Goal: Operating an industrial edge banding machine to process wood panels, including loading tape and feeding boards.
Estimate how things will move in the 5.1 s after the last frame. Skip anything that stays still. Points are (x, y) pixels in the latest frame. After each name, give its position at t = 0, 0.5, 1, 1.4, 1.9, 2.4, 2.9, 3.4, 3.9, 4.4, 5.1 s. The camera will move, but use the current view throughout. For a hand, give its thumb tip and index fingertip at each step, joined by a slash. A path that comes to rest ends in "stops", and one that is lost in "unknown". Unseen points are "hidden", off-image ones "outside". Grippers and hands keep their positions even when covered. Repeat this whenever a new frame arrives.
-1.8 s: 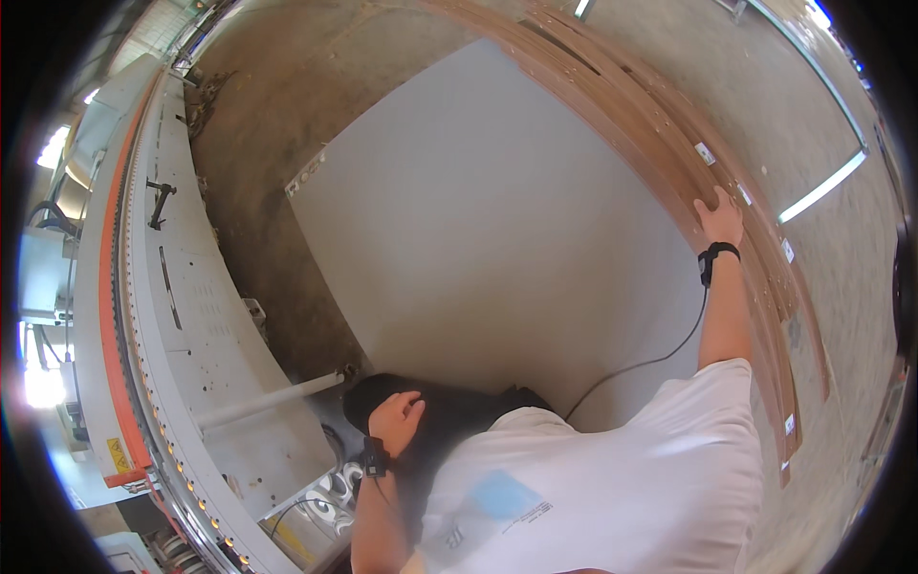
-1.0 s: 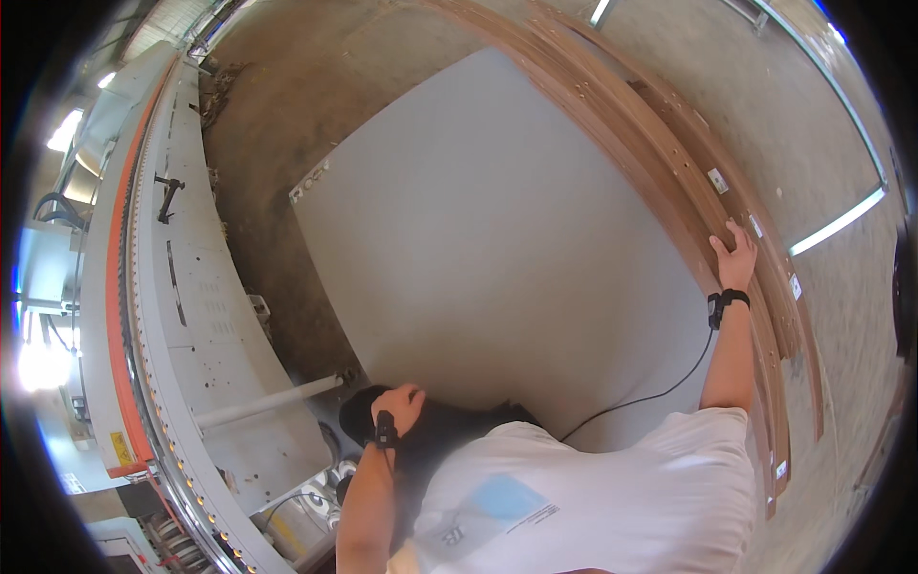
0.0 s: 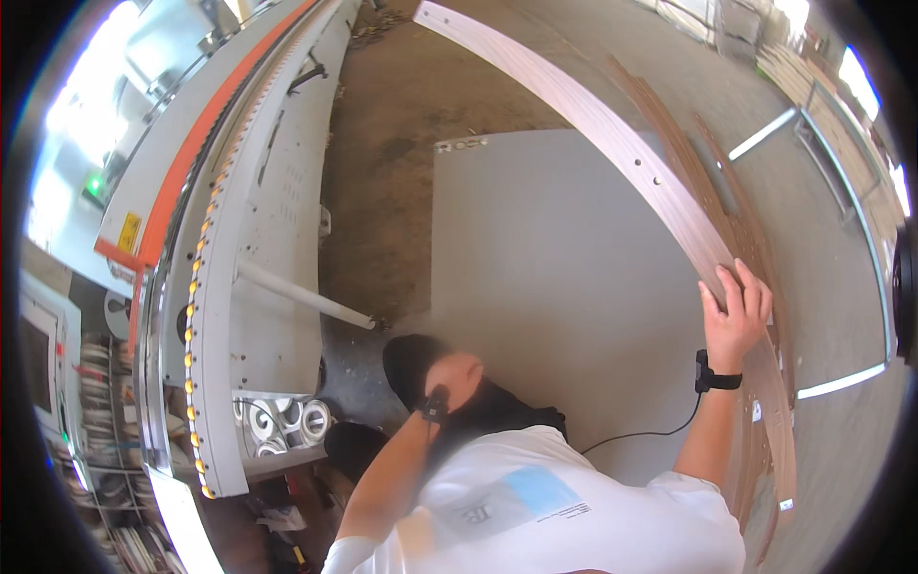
long brown wood strip: (691, 232) hidden (833, 297) (648, 164) (291, 417) (217, 448) (197, 534) (161, 479) (151, 425) (151, 418) (157, 447)
left hand: (477, 363)/(475, 361) (463, 379)/(463, 382) (463, 383)/(462, 380) (403, 404)/(398, 390) (370, 481)/(344, 444) (228, 518)/(197, 492) outside/(205, 572) (165, 460)/(155, 452) (152, 422)/(155, 428) (150, 385)/(152, 392) (159, 441)/(142, 451)

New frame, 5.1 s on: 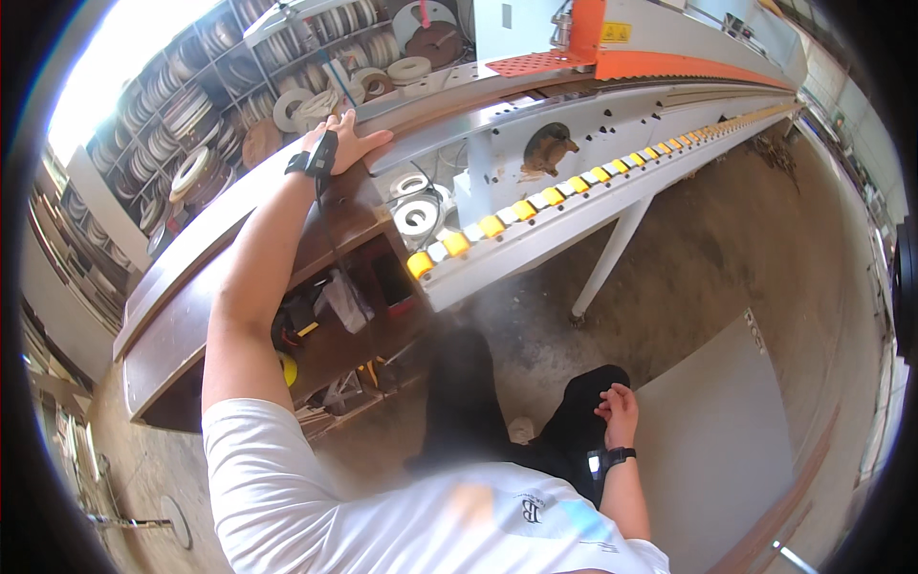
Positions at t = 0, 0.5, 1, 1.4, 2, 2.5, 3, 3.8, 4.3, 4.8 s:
long brown wood strip: (370, 126) (383, 128) (402, 125) (424, 114) (407, 119) (450, 100) (495, 87) (569, 77) hidden hidden
left hand: (389, 131)/(349, 106) (398, 133)/(353, 123) (400, 134)/(356, 125) (399, 135)/(361, 125) (261, 205)/(257, 189) (314, 168)/(304, 166) (391, 128)/(378, 129) (477, 98)/(470, 97) stops

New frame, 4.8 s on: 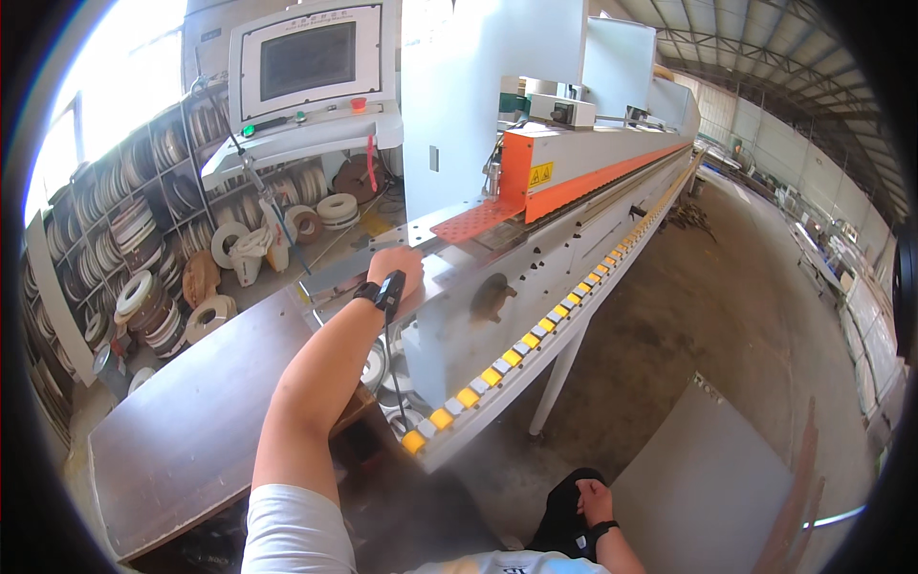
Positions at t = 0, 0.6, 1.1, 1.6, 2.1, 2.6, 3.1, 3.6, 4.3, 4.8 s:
left hand: (418, 263)/(413, 263) (418, 263)/(410, 264) (413, 274)/(411, 274) (416, 283)/(408, 285) (430, 275)/(414, 284) (430, 296)/(417, 303) outside outside unknown
right hand: (578, 480)/(575, 483) (593, 471)/(580, 487) (591, 476)/(578, 488) (592, 467)/(577, 481) (607, 487)/(592, 497) (591, 465)/(578, 479) (573, 455)/(575, 472) (349, 497)/(359, 495) (197, 543)/(201, 485) (210, 520)/(236, 480)

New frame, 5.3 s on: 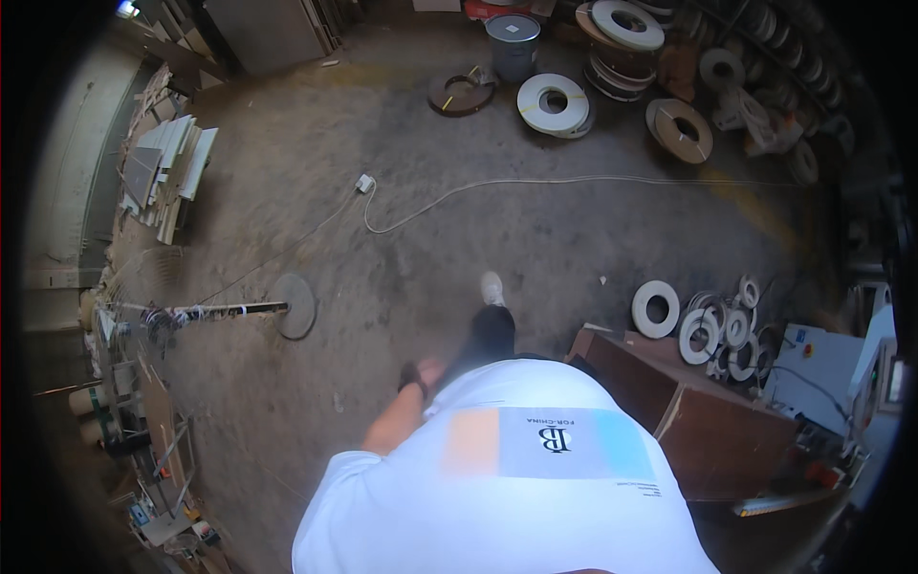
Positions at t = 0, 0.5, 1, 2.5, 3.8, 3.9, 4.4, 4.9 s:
brown edge banding tape roll: (460, 93) (460, 93) (460, 93) (437, 72) (676, 84) (718, 90) (850, 137) (876, 190)
yellow binding strap: hidden hidden hidden hidden hidden hidden (836, 122) (858, 166)
left hand: (444, 359)/(440, 362) (455, 139)/(455, 145) (455, 117)/(454, 121) (453, 80)/(452, 82) (667, 95)/(663, 97) (706, 95)/(704, 98) (837, 112)/(840, 125) (876, 156)/(879, 176)
right hand: (667, 456)/(676, 468) (616, 281)/(618, 286) (593, 173)/(592, 180) (549, 132)/(546, 132) (734, 213)/(731, 217) (760, 227)/(758, 230) (841, 213)/(837, 214) (870, 234)/(867, 227)

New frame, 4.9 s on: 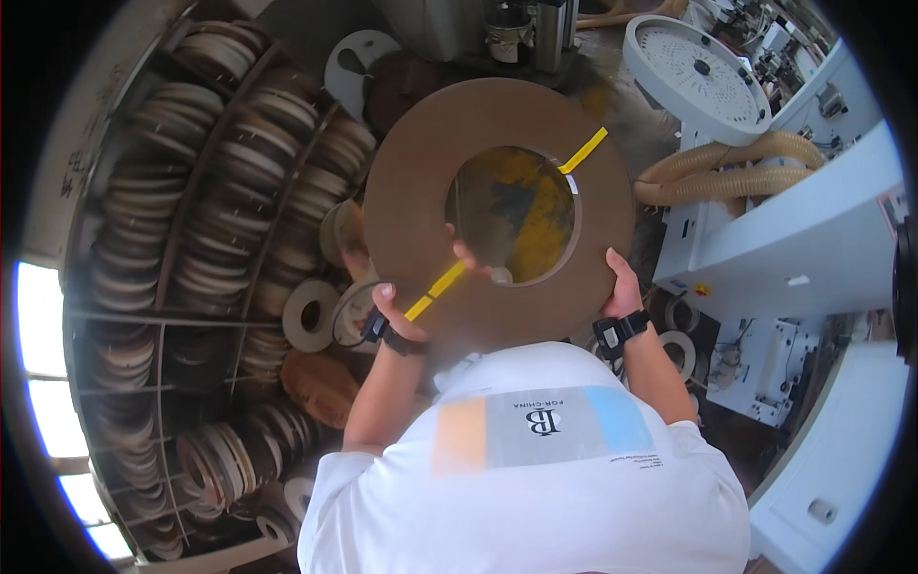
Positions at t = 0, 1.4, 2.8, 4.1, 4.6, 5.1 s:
brown edge banding tape roll: (499, 215) (695, 80) (701, 68) stops
red-handled scissors: hidden (723, 78) (723, 78) (723, 71) (730, 87) (682, 55)
yellow binding strap: (582, 151) (706, 58) (688, 24) stops
yellow binding strap: (436, 290) (690, 56) (733, 73) stops
left hand: (387, 286)/(452, 225) (544, 14)/(547, 16) (699, 76)/(700, 80) (725, 68)/(725, 70) (727, 80)/(726, 82) (679, 50)/(686, 54)
right hand: (608, 245)/(586, 242) (683, 85)/(681, 87) (656, 47)/(672, 55) (662, 41)/(668, 49) (664, 36)/(670, 47) (662, 35)/(663, 42)

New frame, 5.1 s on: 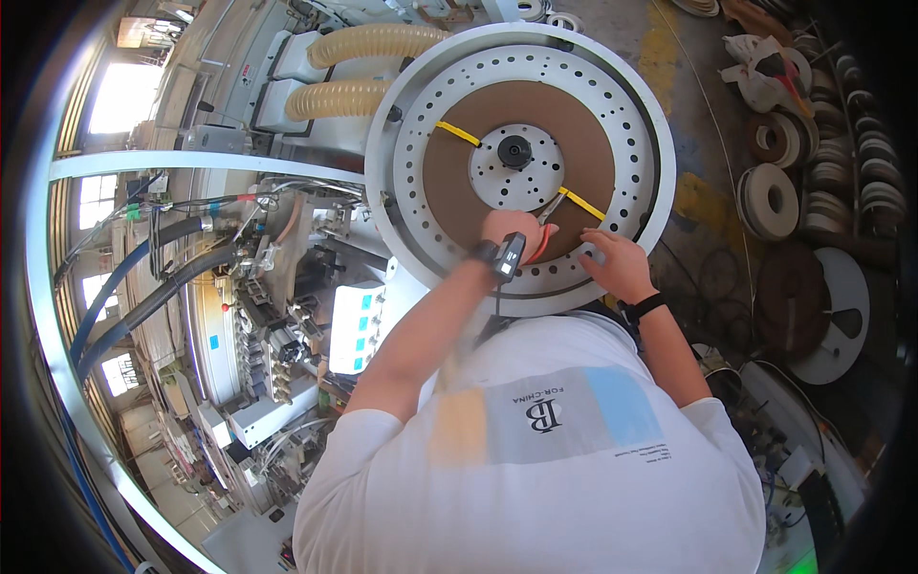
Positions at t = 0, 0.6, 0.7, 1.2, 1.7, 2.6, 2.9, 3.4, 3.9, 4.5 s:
red-handled scissors: (541, 225) (468, 274) (446, 287) (447, 363) (457, 371) (381, 326) (381, 326) (381, 326) hidden hidden
yellow binding strap: (582, 204) (621, 194) (656, 178) (448, 122) (447, 51) (293, 342) (209, 401) hidden hidden hidden
yellow binding strap: (459, 133) (459, 133) (459, 133) (452, 128) (499, 45) (323, 329) (199, 395) hidden hidden hidden
left hand: (552, 225)/(525, 240) (475, 264)/(477, 277) (450, 279)/(456, 294) (455, 356)/(456, 366) (452, 363)/(452, 370) (359, 342)/(357, 328) (238, 403)/(225, 403) (293, 332)/(279, 319) (372, 245)/(368, 224) (373, 223)/(375, 219)
right hand: (585, 254)/(586, 235) (617, 198)/(619, 204) (657, 162)/(653, 174) (466, 128)/(471, 114) (504, 52)/(511, 59) (340, 322)/(346, 313) (414, 174)/(431, 146) (442, 191)/(437, 178) (450, 208)/(432, 202) (400, 199)/(402, 192)

